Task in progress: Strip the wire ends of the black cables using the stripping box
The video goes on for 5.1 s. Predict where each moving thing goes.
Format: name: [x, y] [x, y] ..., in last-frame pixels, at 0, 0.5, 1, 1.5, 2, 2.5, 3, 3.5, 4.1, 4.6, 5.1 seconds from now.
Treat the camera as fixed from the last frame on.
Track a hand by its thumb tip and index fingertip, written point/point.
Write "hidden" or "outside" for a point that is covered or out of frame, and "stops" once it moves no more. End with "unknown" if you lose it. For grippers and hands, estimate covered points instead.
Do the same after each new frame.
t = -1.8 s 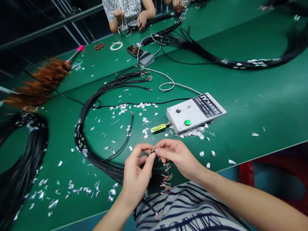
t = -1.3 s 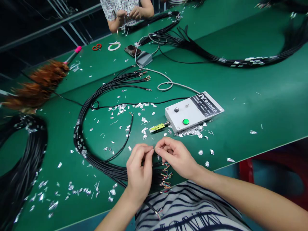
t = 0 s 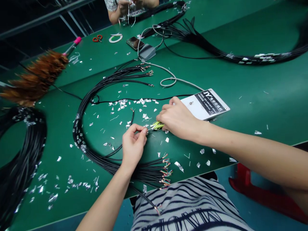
black cable: [142, 132] [145, 130] [144, 130] [145, 129] [145, 130] [140, 131] [106, 104] hidden hidden hidden hidden
black cable: hidden hidden hidden hidden hidden hidden [158, 159] [155, 155] [146, 152] [146, 151] [142, 150]
left hand: [150, 128]/[146, 133] [151, 127]/[149, 130] [150, 127]/[147, 130] [152, 126]/[149, 129] [152, 126]/[149, 129] [147, 128]/[145, 131] [115, 106]/[111, 99] [157, 156]/[160, 158] [151, 149]/[153, 153] [152, 148]/[152, 146] [147, 144]/[145, 145]
right hand: [165, 123]/[166, 125] [165, 120]/[168, 126] [161, 121]/[168, 128] [160, 121]/[166, 127] [178, 116]/[175, 114] [198, 125]/[195, 131] [171, 154]/[165, 155] [164, 146]/[161, 149] [148, 151]/[153, 149] [149, 149]/[154, 151] [143, 154]/[149, 148]

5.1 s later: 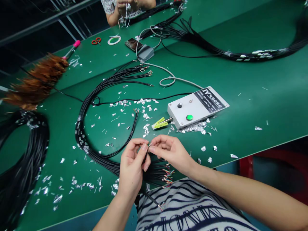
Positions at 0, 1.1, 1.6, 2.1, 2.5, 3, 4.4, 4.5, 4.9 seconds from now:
black cable: [144, 148] [149, 147] [147, 144] [143, 134] [145, 130] [146, 129] [115, 107] hidden hidden
black cable: hidden hidden hidden hidden hidden hidden [160, 161] [159, 160] [150, 148]
left hand: [149, 142]/[147, 143] [152, 141]/[151, 145] [154, 139]/[151, 143] [152, 129]/[148, 132] [152, 125]/[149, 128] [154, 124]/[150, 127] [118, 108]/[116, 104] [123, 112]/[122, 108] [156, 147]/[158, 151]
right hand: [145, 152]/[151, 147] [156, 145]/[156, 141] [157, 140]/[159, 140] [166, 119]/[165, 122] [167, 117]/[166, 122] [164, 118]/[163, 122] [169, 156]/[168, 157] [168, 154]/[167, 157] [167, 150]/[161, 153]

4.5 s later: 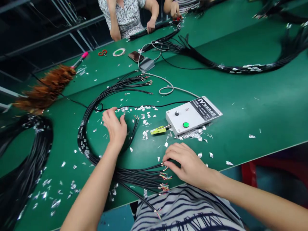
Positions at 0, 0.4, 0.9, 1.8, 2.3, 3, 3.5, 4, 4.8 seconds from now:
black cable: [157, 166] [148, 153] [145, 153] [148, 152] [147, 152] [146, 151] [144, 145] [143, 136] [145, 134]
left hand: [124, 118]/[123, 115] [154, 152]/[155, 156] [148, 152]/[150, 157] [155, 148]/[153, 150] [151, 148]/[149, 151] [150, 148]/[150, 152] [149, 143]/[149, 146] [149, 133]/[146, 136] [150, 133]/[149, 135]
right hand: [165, 160]/[165, 163] [164, 156]/[159, 158] [156, 151]/[156, 148] [149, 152]/[152, 154] [156, 149]/[154, 151] [158, 145]/[160, 147] [160, 137]/[160, 135] [163, 124]/[164, 130] [163, 128]/[163, 125]

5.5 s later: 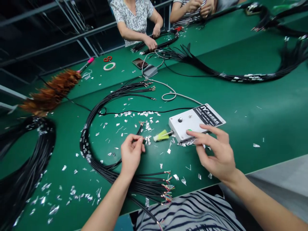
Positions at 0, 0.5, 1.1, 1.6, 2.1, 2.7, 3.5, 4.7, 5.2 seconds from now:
black cable: [161, 173] [160, 169] [152, 160] [152, 160] [150, 161] [154, 160] [153, 159] [149, 140] [149, 141]
left hand: [142, 136]/[141, 138] [125, 130]/[122, 128] [154, 160]/[158, 168] [155, 159]/[158, 166] [155, 160]/[157, 166] [159, 158]/[161, 159] [155, 157]/[158, 162] [154, 138]/[153, 141] [155, 139]/[153, 140]
right hand: [196, 142]/[192, 147] [168, 164]/[166, 167] [158, 151]/[156, 155] [156, 158]/[157, 157] [154, 158]/[156, 158] [156, 160]/[156, 162] [159, 158]/[163, 159] [167, 130]/[168, 136] [167, 132]/[166, 134]

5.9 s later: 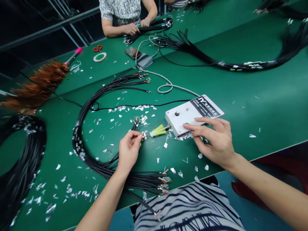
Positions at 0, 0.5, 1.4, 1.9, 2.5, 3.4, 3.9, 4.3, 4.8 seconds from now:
black cable: [138, 137] [124, 120] hidden hidden hidden hidden hidden hidden hidden
black cable: hidden hidden [154, 163] [154, 162] [148, 160] [146, 160] [146, 162] [145, 160] [149, 156]
small bunch of black cables: hidden [130, 139] [104, 132] [125, 144] stops
left hand: [145, 135]/[143, 137] [125, 121]/[124, 114] [128, 146]/[126, 139] [153, 161]/[155, 164] [148, 161]/[153, 166] [149, 160]/[151, 166] [149, 162]/[152, 166] [149, 160]/[152, 155] [152, 156]/[154, 159]
right hand: [196, 131]/[193, 138] [166, 170]/[165, 173] [167, 190]/[167, 193] [166, 189]/[168, 192] [154, 159]/[152, 156] [151, 155]/[152, 157] [152, 161]/[153, 163] [147, 162]/[152, 163] [156, 158]/[158, 162]

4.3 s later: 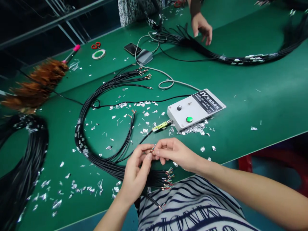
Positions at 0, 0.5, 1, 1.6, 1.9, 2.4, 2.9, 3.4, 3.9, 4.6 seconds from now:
black cable: [149, 153] [152, 150] [151, 152] [137, 131] [146, 135] [149, 133] [149, 132] [148, 132] [140, 137] hidden
small bunch of black cables: [128, 138] [128, 138] [128, 138] [128, 138] [128, 138] [128, 138] [128, 138] [128, 138] [131, 124] [100, 122]
left hand: [153, 154]/[155, 149] [156, 149]/[157, 153] [155, 148]/[156, 154] [140, 127]/[138, 130] [150, 133]/[149, 136] [153, 131]/[153, 135] [153, 130]/[153, 134] [152, 132]/[152, 135] [138, 139]/[132, 127] [108, 126]/[107, 126]
right hand: [151, 155]/[156, 157] [160, 152]/[161, 156] [159, 147]/[163, 152] [166, 122]/[164, 122] [167, 122]/[167, 125] [167, 120]/[167, 127] [168, 123]/[167, 125] [198, 129]/[193, 132] [189, 150]/[183, 150] [165, 172]/[163, 172]

